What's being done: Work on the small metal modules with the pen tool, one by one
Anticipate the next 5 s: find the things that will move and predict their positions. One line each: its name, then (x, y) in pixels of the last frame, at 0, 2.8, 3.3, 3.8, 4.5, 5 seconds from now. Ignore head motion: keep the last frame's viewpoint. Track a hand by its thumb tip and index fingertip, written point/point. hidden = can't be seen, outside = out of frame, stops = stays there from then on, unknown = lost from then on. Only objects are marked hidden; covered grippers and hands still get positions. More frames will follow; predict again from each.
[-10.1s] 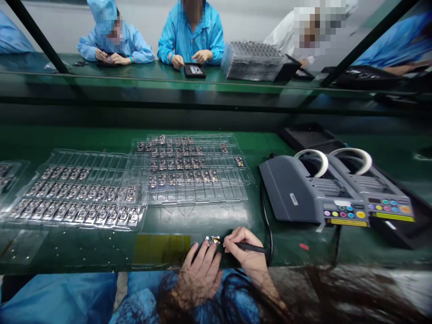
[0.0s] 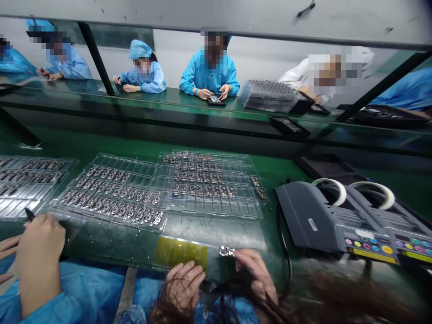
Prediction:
black pen tool: (246, 268) (228, 262) (247, 263) (270, 263) (261, 256) (260, 255)
right hand: (241, 267)/(230, 258) (214, 256)/(217, 263) unknown

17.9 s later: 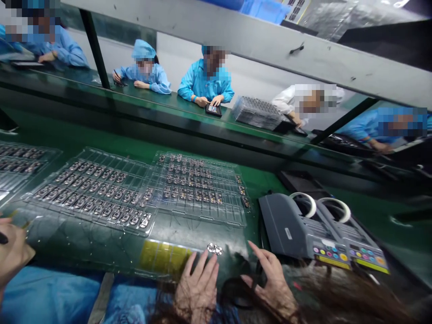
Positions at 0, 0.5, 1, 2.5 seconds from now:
black pen tool: (259, 269) (246, 267) hidden (219, 267)
left hand: (211, 285)/(217, 266) (214, 275)/(219, 252) (188, 284)/(196, 272) (194, 284)/(199, 267)
right hand: (249, 276)/(248, 245) (271, 265)/(239, 254) unknown

